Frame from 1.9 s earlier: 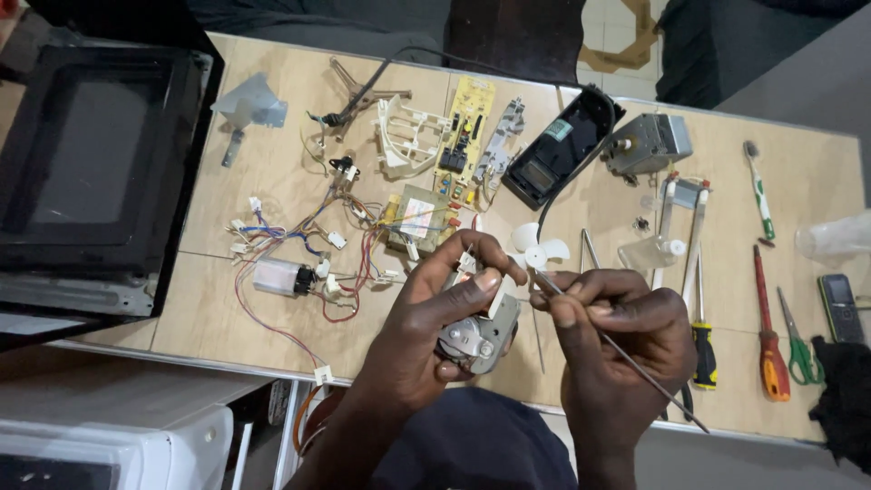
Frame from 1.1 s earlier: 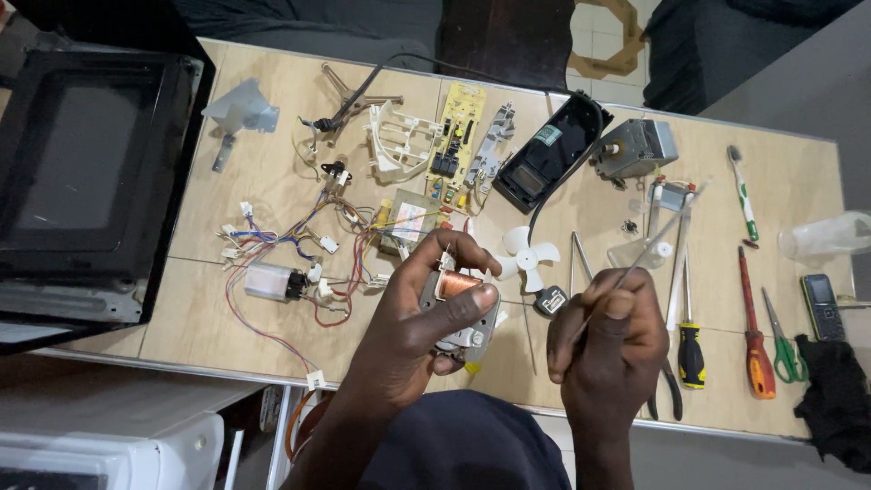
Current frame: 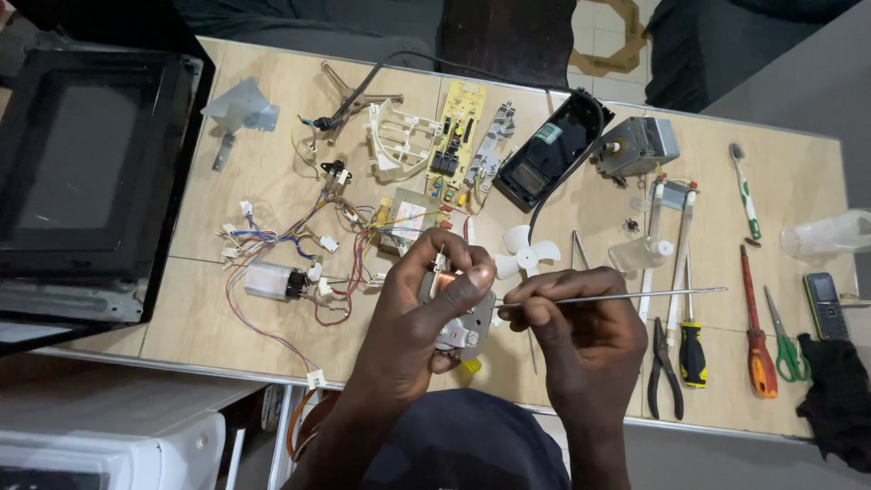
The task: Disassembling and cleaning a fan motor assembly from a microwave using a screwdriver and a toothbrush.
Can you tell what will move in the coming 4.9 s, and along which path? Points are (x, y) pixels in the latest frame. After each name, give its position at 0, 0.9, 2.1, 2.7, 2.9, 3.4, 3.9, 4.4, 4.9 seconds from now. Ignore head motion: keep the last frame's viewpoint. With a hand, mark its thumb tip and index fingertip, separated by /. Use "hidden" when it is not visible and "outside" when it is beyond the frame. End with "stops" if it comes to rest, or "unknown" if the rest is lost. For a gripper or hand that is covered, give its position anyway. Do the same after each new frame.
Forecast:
fan motor with copper coil: (457, 308) (455, 311) (473, 300) (508, 323) (513, 328) (524, 332) (531, 311) (548, 317) (511, 321)
long thin metal rod: (611, 297) (592, 311) (627, 308) (659, 349) (659, 357) (654, 349) (679, 358) (699, 404) (654, 377)
left hand: (487, 272)/(463, 269) (489, 275)/(471, 275) (477, 313)/(484, 258) (511, 360)/(516, 266) (520, 376)/(520, 270) (532, 394)/(520, 269) (524, 359)/(498, 232) (504, 342)/(541, 257) (478, 290)/(515, 308)
right hand: (532, 297)/(545, 298) (517, 309)/(529, 304) (545, 297)/(562, 297) (560, 321)/(585, 324) (561, 328)/(589, 328) (564, 330)/(588, 330) (601, 337)/(622, 336) (601, 374)/(641, 378) (559, 352)/(581, 352)

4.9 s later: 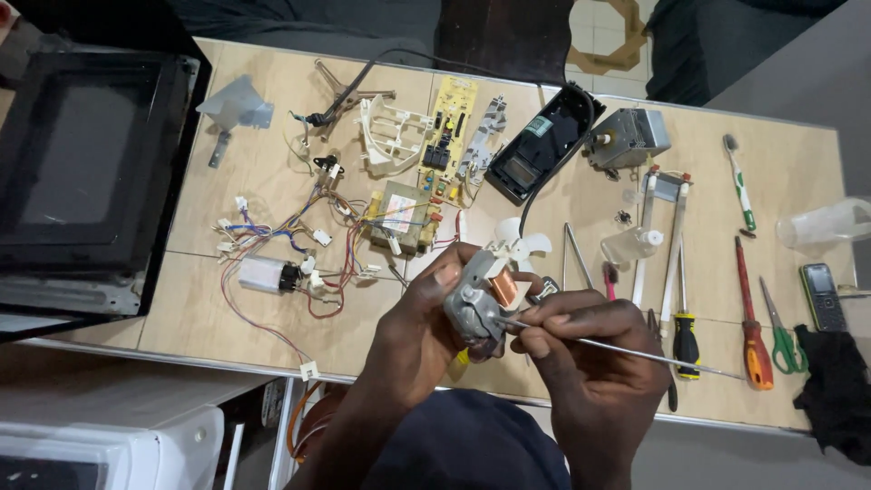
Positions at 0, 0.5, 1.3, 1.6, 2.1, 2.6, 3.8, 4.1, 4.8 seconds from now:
fan motor with copper coil: (485, 298) (478, 282) (484, 280) (482, 283) (485, 285) (490, 268) (480, 274) (484, 280) (486, 298)
long thin metal rod: (623, 350) (611, 334) (579, 366) (568, 376) (565, 381) (599, 371) (581, 324) (582, 332) (609, 361)
left hand: (451, 267)/(490, 286) (452, 241)/(486, 248) (470, 229)/(526, 253) (463, 234)/(514, 257) (462, 232)/(519, 254) (470, 226)/(513, 216) (467, 229)/(478, 243) (457, 219)/(498, 262) (449, 214)/(539, 293)
right hand: (532, 328)/(554, 328) (515, 316)/(549, 315) (501, 298)/(528, 322) (497, 307)/(517, 325) (496, 311)/(514, 331) (506, 301)/(538, 325) (499, 303)/(528, 308) (504, 299)/(531, 315) (534, 313)/(562, 325)

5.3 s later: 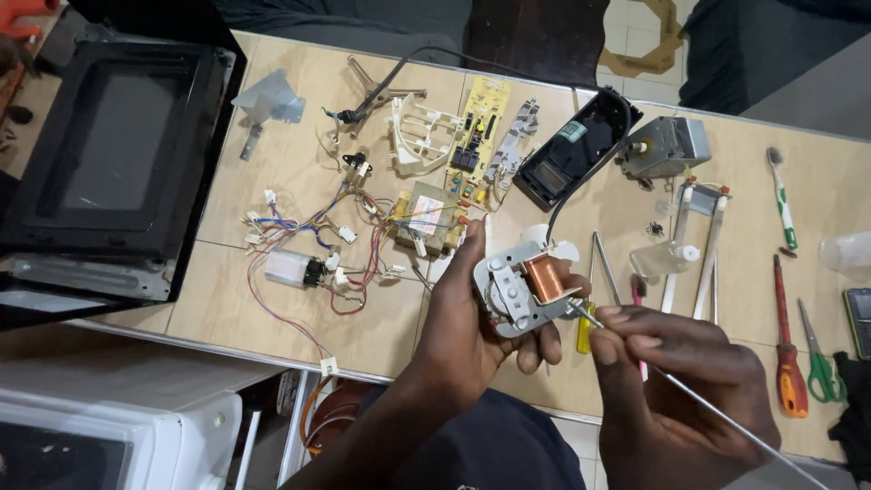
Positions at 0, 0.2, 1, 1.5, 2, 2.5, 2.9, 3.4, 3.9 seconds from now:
fan motor with copper coil: (525, 287) (536, 282) (538, 283) (537, 290) (530, 291) (523, 287) (532, 289) (540, 269) (531, 258)
long thin metal rod: (697, 397) (672, 408) (649, 412) (642, 411) (638, 402) (620, 415) (624, 418) (687, 382) (669, 423)
left hand: (477, 223)/(575, 272) (477, 225)/(566, 259) (483, 232)/(581, 267) (487, 231)/(587, 277) (483, 229)/(570, 286) (457, 227)/(571, 277) (460, 239)/(569, 276) (477, 247)/(585, 246) (523, 311)/(521, 214)
right hand: (602, 328)/(641, 347) (570, 351)/(604, 354) (567, 364)/(598, 373) (549, 367)/(579, 371) (528, 343)/(559, 364) (545, 368)/(572, 387) (547, 362)/(567, 372) (584, 337)/(623, 347) (617, 369)/(658, 398)

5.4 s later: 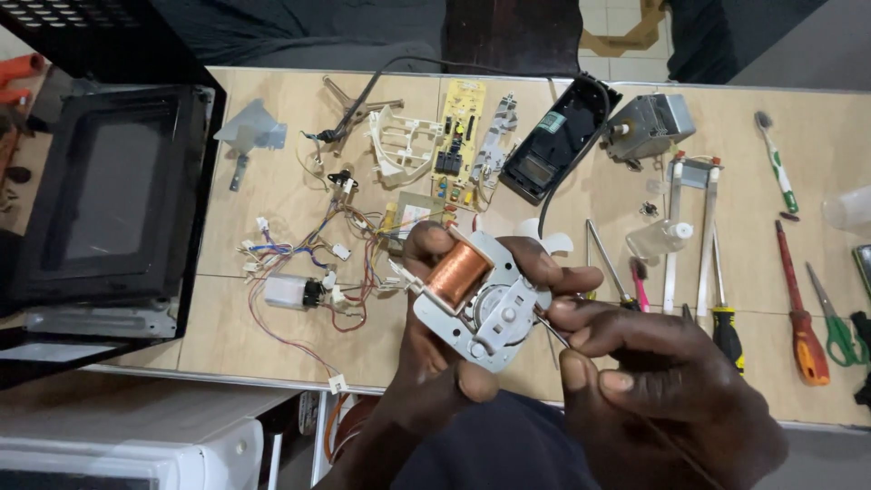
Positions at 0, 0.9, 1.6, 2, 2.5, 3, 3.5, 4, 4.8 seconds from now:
long thin metal rod: (640, 415) (638, 375) (624, 379) (626, 381) (635, 380) (643, 397) (645, 394) (639, 391) (647, 390)
left hand: (477, 373)/(456, 250) (502, 354)/(451, 200) (480, 380)/(480, 243) (480, 375)/(492, 236) (479, 374)/(488, 238) (442, 349)/(518, 244) (433, 341)/(521, 248) (438, 345)/(521, 253) (444, 350)/(521, 252)
right hand: (581, 369)/(607, 381) (558, 325)/(588, 329) (547, 330)/(585, 334) (544, 330)/(571, 332) (555, 328)/(585, 322) (564, 333)/(606, 357) (572, 330)/(615, 354) (566, 329)/(608, 349) (568, 327)/(611, 347)

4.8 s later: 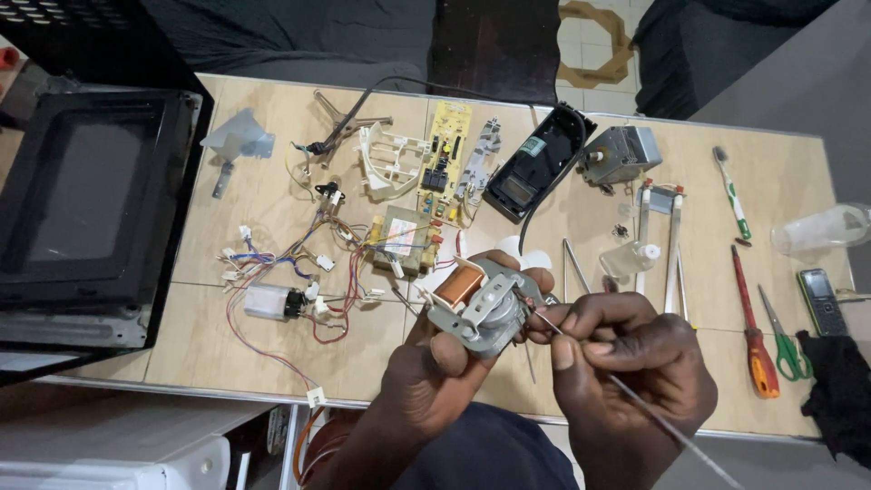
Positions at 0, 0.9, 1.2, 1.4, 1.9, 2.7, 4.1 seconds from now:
fan motor with copper coil: (478, 304) (485, 308) (493, 305) (496, 302) (508, 309) (498, 308) (498, 336)
long thin metal rod: (630, 395) (708, 356) (710, 343) (712, 337) (710, 337) (655, 346) (646, 380)
left hand: (447, 353)/(514, 265) (480, 364)/(509, 266) (494, 343)/(511, 262) (497, 329)/(516, 254) (517, 326)/(513, 273) (505, 312)/(488, 286) (508, 333)/(487, 323)
right hand: (558, 336)/(598, 355) (583, 323)/(617, 321) (584, 310)/(613, 313) (584, 305)/(613, 306) (580, 302)/(608, 303) (550, 319)/(577, 317) (546, 354)/(569, 349)

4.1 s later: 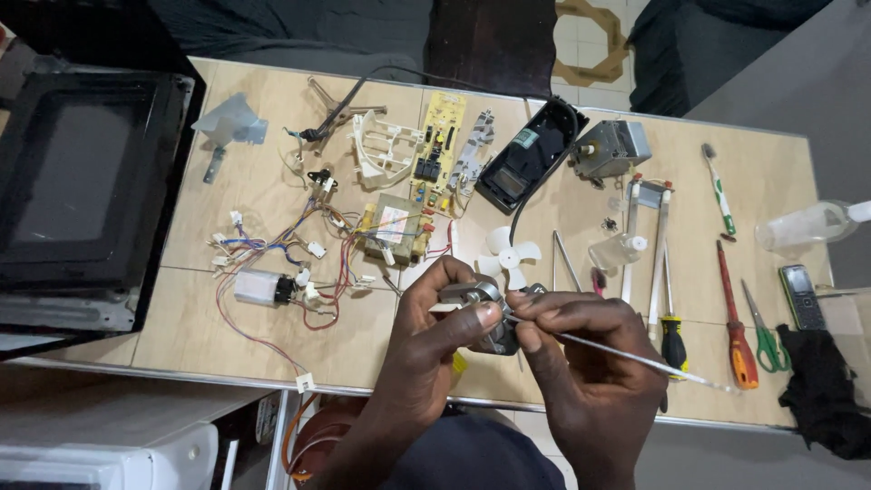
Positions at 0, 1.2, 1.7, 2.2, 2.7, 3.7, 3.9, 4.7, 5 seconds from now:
fan motor with copper coil: (480, 314) (467, 274) (501, 289) (484, 298) (476, 299) (479, 286) stops
long thin metal rod: (621, 354) (571, 358) (646, 322) (629, 335) (620, 336) (621, 325) (619, 325) (626, 317) (628, 317)
left hand: (490, 310)/(471, 302) (470, 275)/(458, 247) (505, 286)/(487, 262) (490, 293)/(476, 267) (480, 298)/(469, 268) (480, 281)/(472, 259) (481, 280)/(472, 259) (487, 277)/(476, 254) (488, 277)/(475, 257)
right hand: (526, 330)/(548, 326) (517, 298)/(554, 326) (554, 292)/(589, 299) (540, 299)/(572, 307) (532, 301)/(564, 309) (530, 289)/(560, 300) (527, 289)/(558, 300) (533, 282)/(561, 293) (535, 280)/(560, 291)

